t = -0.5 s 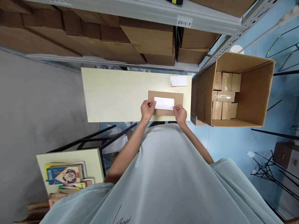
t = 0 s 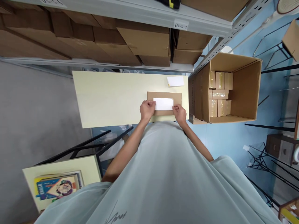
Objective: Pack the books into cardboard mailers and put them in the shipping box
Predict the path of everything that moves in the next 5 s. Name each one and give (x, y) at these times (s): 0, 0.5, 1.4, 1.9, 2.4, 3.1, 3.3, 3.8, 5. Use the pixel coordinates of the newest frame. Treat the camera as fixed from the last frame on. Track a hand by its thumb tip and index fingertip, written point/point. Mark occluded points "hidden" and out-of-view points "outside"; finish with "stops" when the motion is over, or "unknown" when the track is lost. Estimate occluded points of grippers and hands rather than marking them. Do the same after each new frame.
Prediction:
white shipping label: (163, 104) (161, 104) (162, 104) (163, 104) (175, 114) (216, 139) (218, 141) (221, 134) (214, 106)
small brown cardboard mailer box: (164, 103) (164, 103) (164, 103) (163, 104) (178, 114) (221, 143) (223, 145) (225, 136) (215, 107)
left hand: (154, 103)/(154, 104) (154, 103)/(153, 103) (156, 110)/(157, 100) (153, 109)/(146, 100) (171, 116)/(168, 108) (226, 146)/(224, 132) (230, 147)/(226, 134) (232, 135)/(229, 124) (215, 100)/(213, 95)
right hand: (173, 107)/(173, 108) (165, 109)/(165, 101) (164, 109)/(165, 100) (174, 109)/(181, 102) (185, 129)/(194, 124) (221, 157)/(225, 158) (223, 159)/(228, 162) (228, 148)/(234, 151) (225, 113)/(225, 114)

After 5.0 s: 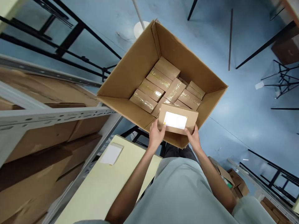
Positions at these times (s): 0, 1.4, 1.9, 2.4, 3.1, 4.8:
white shipping label: (175, 121) (137, 98) (137, 98) hidden hidden hidden
small brown cardboard mailer box: (177, 119) (138, 99) (138, 99) (136, 98) (137, 100) (137, 100)
left hand: (164, 125)/(158, 118) (169, 138)/(167, 130) (158, 105)/(160, 98) (150, 111)/(150, 106) (164, 137)/(167, 128) (175, 148)/(177, 147)
right hand: (185, 129)/(192, 121) (175, 136)/(175, 132) (162, 104)/(160, 104) (151, 107)/(152, 103) (163, 130)/(163, 123) (177, 133)/(176, 132)

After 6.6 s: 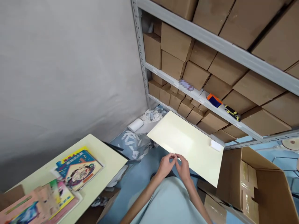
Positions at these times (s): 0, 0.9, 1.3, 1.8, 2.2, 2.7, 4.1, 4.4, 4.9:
blue children's book with house illustration: (79, 170) (79, 170) (79, 170) (79, 170) (79, 172) (84, 172) (181, 136) (182, 134) (183, 132)
left hand: (176, 158)/(177, 158) (161, 137)/(161, 139) (148, 146)/(148, 148) (109, 159)/(113, 158) (71, 186)/(66, 183) (78, 185)/(79, 185) (176, 134)/(174, 134) (177, 132)/(176, 133) (178, 129)/(177, 130)
right hand: (176, 159)/(174, 156) (160, 137)/(157, 138) (148, 145)/(147, 149) (111, 161)/(112, 162) (92, 172)/(96, 163) (90, 175)/(99, 173) (184, 140)/(183, 141) (186, 137)/(187, 141) (188, 134)/(186, 137)

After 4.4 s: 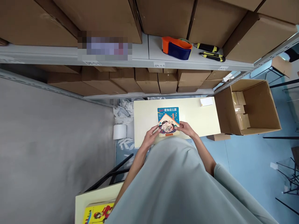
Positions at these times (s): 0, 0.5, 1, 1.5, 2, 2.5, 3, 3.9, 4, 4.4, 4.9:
blue children's book with house illustration: (168, 122) (168, 121) (171, 120) (172, 121) (172, 121) (177, 128) (170, 142) (161, 151) (161, 140) (185, 112) (171, 114)
left hand: (161, 129)/(160, 125) (159, 130)/(159, 126) (163, 131)/(161, 124) (178, 142)/(156, 121) (189, 145)/(178, 125) (169, 146)/(180, 126) (168, 162)/(169, 143) (150, 174)/(158, 153) (151, 157)/(158, 140) (192, 124)/(185, 109) (169, 122)/(170, 121)
right hand: (174, 128)/(178, 127) (175, 128)/(174, 126) (181, 130)/(179, 125) (184, 131)/(179, 124) (182, 146)/(179, 122) (184, 146)/(181, 131) (183, 169)/(180, 160) (193, 163)/(184, 150) (191, 149)/(184, 136) (188, 123)/(187, 103) (187, 116)/(178, 108)

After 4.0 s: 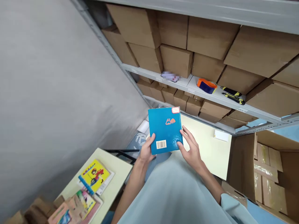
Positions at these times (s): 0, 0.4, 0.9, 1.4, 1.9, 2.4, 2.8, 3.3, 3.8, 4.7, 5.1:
blue children's book with house illustration: (165, 129) (193, 122) (182, 120) (159, 110) (152, 109) (159, 110) (180, 123) (179, 126) (191, 132) (165, 126) (165, 128)
left hand: (154, 130)/(164, 129) (189, 127)/(192, 120) (176, 120)/(178, 124) (153, 111)/(160, 114) (144, 112)/(151, 114) (146, 114)/(159, 115) (169, 120)/(169, 112) (170, 129)/(172, 130) (190, 154)/(193, 140) (166, 128)/(161, 126) (163, 125)/(162, 123)
right hand: (179, 143)/(179, 130) (187, 127)/(196, 117) (189, 123)/(188, 118) (162, 116)/(169, 110) (147, 121)/(156, 111) (149, 124)/(166, 111) (181, 130)/(181, 124) (183, 136)/(183, 128) (189, 124)/(179, 127) (158, 136)/(163, 127) (164, 126)/(166, 128)

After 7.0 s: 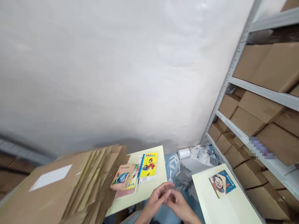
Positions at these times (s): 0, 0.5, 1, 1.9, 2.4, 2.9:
left hand: (169, 190)/(174, 186) outside outside outside outside (202, 196)/(199, 194)
right hand: (164, 198)/(160, 198) outside outside outside outside outside

